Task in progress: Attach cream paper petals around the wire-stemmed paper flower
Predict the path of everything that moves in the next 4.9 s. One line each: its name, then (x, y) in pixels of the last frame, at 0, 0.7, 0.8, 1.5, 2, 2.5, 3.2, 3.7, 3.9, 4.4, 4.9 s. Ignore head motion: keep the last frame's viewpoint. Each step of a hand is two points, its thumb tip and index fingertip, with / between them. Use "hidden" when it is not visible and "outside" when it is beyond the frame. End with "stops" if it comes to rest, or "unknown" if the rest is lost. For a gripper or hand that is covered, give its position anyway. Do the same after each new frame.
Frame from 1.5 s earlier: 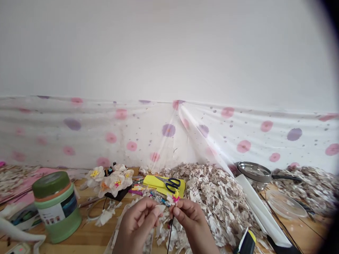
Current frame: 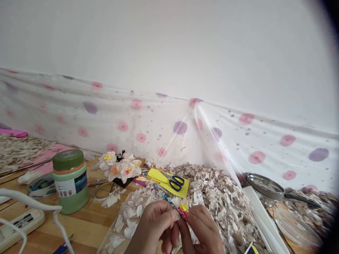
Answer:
wire-stemmed yellow and pink paper flower: (183, 212) (189, 207) (190, 206) (186, 208) (195, 200) (207, 196) (181, 211) outside outside outside outside
cream paper petal: (176, 215) (180, 211) (184, 210) (180, 211) (173, 200) hidden hidden hidden hidden hidden hidden
left hand: (177, 210)/(171, 229) (177, 202)/(179, 220) (182, 206)/(182, 221) (182, 207)/(175, 228) (171, 199)/(171, 214) (148, 199)/(147, 208) (167, 220)/(168, 232) outside unknown
right hand: (180, 218)/(175, 225) (184, 215)/(179, 223) (185, 214)/(180, 222) (183, 215)/(180, 221) (190, 207)/(186, 214) (207, 204)/(202, 208) (182, 229)/(178, 239) outside outside unknown

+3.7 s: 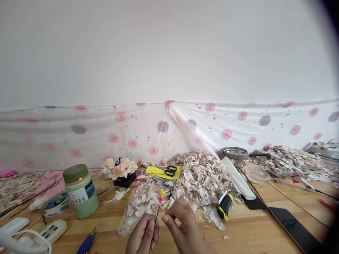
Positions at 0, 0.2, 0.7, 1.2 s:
wire-stemmed yellow and pink paper flower: (160, 198) (163, 213) outside outside
right hand: (164, 214)/(166, 227) (177, 253)/outside outside outside

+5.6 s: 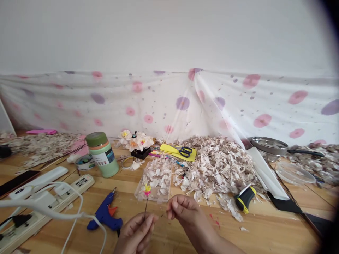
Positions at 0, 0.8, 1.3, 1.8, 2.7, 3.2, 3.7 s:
wire-stemmed yellow and pink paper flower: (147, 193) (135, 192) (127, 202) (109, 211) (94, 214) (81, 213) (86, 211)
left hand: (154, 216)/(157, 220) (144, 215)/(145, 214) (133, 229)/(135, 228) (117, 245)/(118, 243) (97, 243)/(104, 253) (86, 236)/(96, 237) (93, 235)/(99, 235)
right hand: (172, 201)/(168, 213) (170, 211)/(173, 225) outside/(151, 253) outside unknown

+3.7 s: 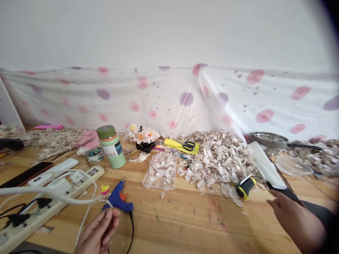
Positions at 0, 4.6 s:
wire-stemmed yellow and pink paper flower: (105, 192) (164, 145)
left hand: (114, 211)/(117, 213) (165, 155)/(165, 159)

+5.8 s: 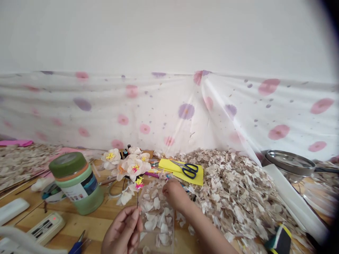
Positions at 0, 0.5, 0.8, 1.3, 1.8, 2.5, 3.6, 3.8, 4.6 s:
cream paper petal: hidden hidden hidden hidden hidden (148, 208) (147, 207) (148, 207) (156, 197)
left hand: (139, 210)/(141, 211) (139, 211)/(140, 212) (139, 210)/(139, 211) (140, 209)/(140, 211) (140, 209)/(140, 211) (141, 208)/(143, 208) (146, 209)/(141, 209) stops
right hand: (168, 193)/(164, 193) (161, 205)/(158, 201) (163, 201)/(161, 202) (166, 213)/(164, 214) (158, 222)/(153, 222) (156, 206)/(151, 209) (142, 214)/(149, 212) (145, 209)/(149, 212) (151, 201)/(157, 204)

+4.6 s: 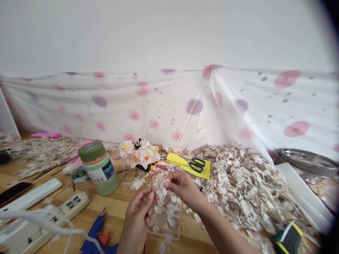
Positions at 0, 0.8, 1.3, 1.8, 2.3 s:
wire-stemmed yellow and pink paper flower: (153, 171) (166, 175) (167, 176) (168, 177) (161, 173)
cream paper petal: (166, 183) (169, 176) (169, 176) (170, 177) hidden
left hand: (155, 192)/(155, 191) (162, 195)/(161, 194) (164, 196)/(162, 194) (165, 197)/(163, 196) (158, 194)/(160, 193)
right hand: (161, 186)/(166, 189) (170, 176)/(169, 180) (169, 176)/(169, 180) (170, 176)/(169, 180) (176, 176)/(176, 173)

